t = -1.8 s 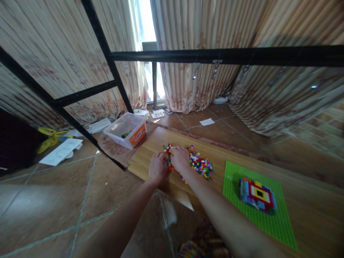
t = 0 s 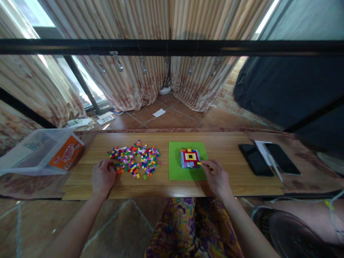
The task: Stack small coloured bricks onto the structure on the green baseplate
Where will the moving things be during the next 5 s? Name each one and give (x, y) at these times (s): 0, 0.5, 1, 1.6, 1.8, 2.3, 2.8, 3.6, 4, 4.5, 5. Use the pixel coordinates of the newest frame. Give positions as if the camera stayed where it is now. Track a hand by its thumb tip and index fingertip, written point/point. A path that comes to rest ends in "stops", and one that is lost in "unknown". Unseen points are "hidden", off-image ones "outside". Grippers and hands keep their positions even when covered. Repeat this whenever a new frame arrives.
small green brick: hidden hidden hidden hidden hidden hidden hidden (159, 167) (203, 156) (201, 146) (195, 148)
right hand: (203, 164)/(200, 164) (199, 163)/(196, 164) (198, 161)/(199, 159) (196, 160)/(198, 158) (195, 160)/(198, 159) (208, 160)/(207, 162) (158, 178)/(154, 178) (160, 168)/(159, 169) (203, 157)/(201, 156) (199, 147)/(201, 151) (194, 149)/(201, 154)

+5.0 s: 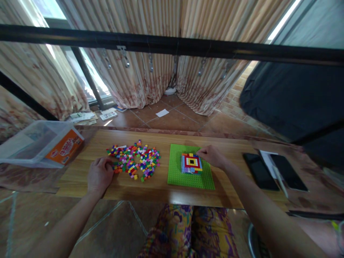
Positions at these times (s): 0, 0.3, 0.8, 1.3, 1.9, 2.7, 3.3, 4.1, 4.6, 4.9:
small yellow brick: hidden hidden hidden hidden hidden hidden (137, 179) (136, 178) (193, 160) (200, 152)
right hand: (196, 154)/(203, 160) (195, 154)/(201, 162) (195, 155)/(197, 160) (203, 149)/(202, 155) (159, 175)/(156, 175) (133, 170)/(130, 169) (139, 168)/(135, 170) (135, 179)/(136, 179) (191, 162)/(192, 160) (202, 154)/(199, 154)

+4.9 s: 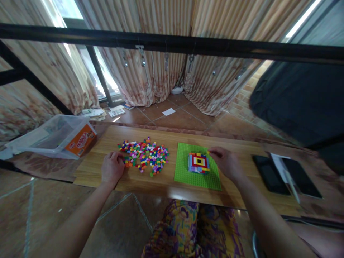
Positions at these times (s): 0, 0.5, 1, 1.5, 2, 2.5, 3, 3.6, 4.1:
small yellow brick: (209, 151) (203, 153) (202, 153) (202, 154) (202, 154) (202, 157) stops
small dark brick: hidden hidden hidden hidden hidden hidden hidden (160, 170) (205, 155)
right hand: (211, 153)/(207, 152) (206, 154)/(201, 154) (204, 153)/(199, 154) (201, 153)/(200, 151) (200, 154)/(199, 152) (216, 148)/(215, 147) (167, 174)/(163, 174) (161, 172)/(157, 173) (203, 154)/(203, 155)

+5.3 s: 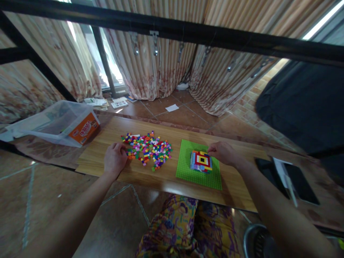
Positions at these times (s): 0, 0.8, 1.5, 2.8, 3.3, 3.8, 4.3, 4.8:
small blue brick: hidden hidden hidden hidden hidden hidden (144, 150) (162, 164)
left hand: (122, 150)/(126, 150) (122, 150)/(126, 150) (122, 150)/(126, 150) (121, 149)/(125, 148) (142, 159)/(144, 155) (145, 156)/(147, 154) (147, 153)/(151, 153) (165, 163)/(161, 161)
right hand: (210, 154)/(210, 157) (206, 152)/(206, 157) (217, 152)/(216, 150) (215, 168)/(214, 161) (215, 169)/(215, 162) (215, 169)/(215, 162) (214, 168)/(214, 163) (205, 172)/(200, 166)

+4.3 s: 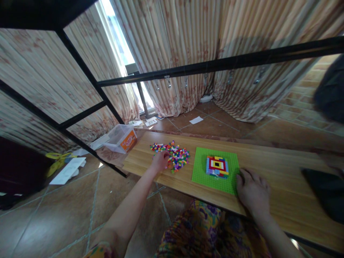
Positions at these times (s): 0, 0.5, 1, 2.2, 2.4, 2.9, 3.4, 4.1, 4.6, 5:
small blue brick: (166, 156) (179, 165) (184, 173) (181, 170) (182, 171) (176, 168) (187, 165) (211, 154) (213, 156) (214, 157)
tiny yellow brick: hidden (181, 165) (184, 176) (181, 172) (182, 173) (184, 168) stops
left hand: (169, 158)/(172, 157) (180, 163)/(178, 163) (186, 171)/(185, 172) (183, 170)/(181, 170) (185, 171)/(183, 170) (179, 171)/(176, 168) (188, 167)/(189, 164) (209, 152)/(211, 156) (211, 154)/(211, 159) (212, 154)/(212, 158)
right hand: (239, 176)/(240, 171) (217, 173)/(215, 169) (184, 170)/(183, 172) (182, 167)/(180, 170) (183, 168)/(181, 171) (185, 168)/(184, 171) (196, 169)/(192, 168) (224, 152)/(220, 153) (216, 154)/(213, 157) (216, 156)/(213, 157)

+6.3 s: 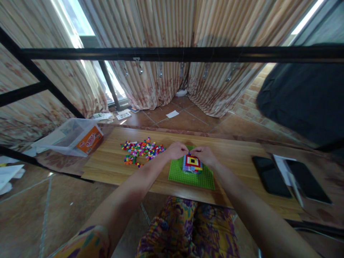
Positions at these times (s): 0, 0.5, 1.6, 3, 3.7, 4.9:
small orange brick: hidden hidden (140, 171) (188, 151) (189, 152) hidden
left hand: (187, 153)/(189, 156) (186, 153)/(188, 155) (143, 181)/(145, 178) (186, 153)/(190, 154) (188, 153)/(189, 156) (178, 162)/(184, 153)
right hand: (191, 153)/(188, 154) (190, 153)/(188, 154) (210, 175)/(212, 170) (208, 172)/(207, 167) stops

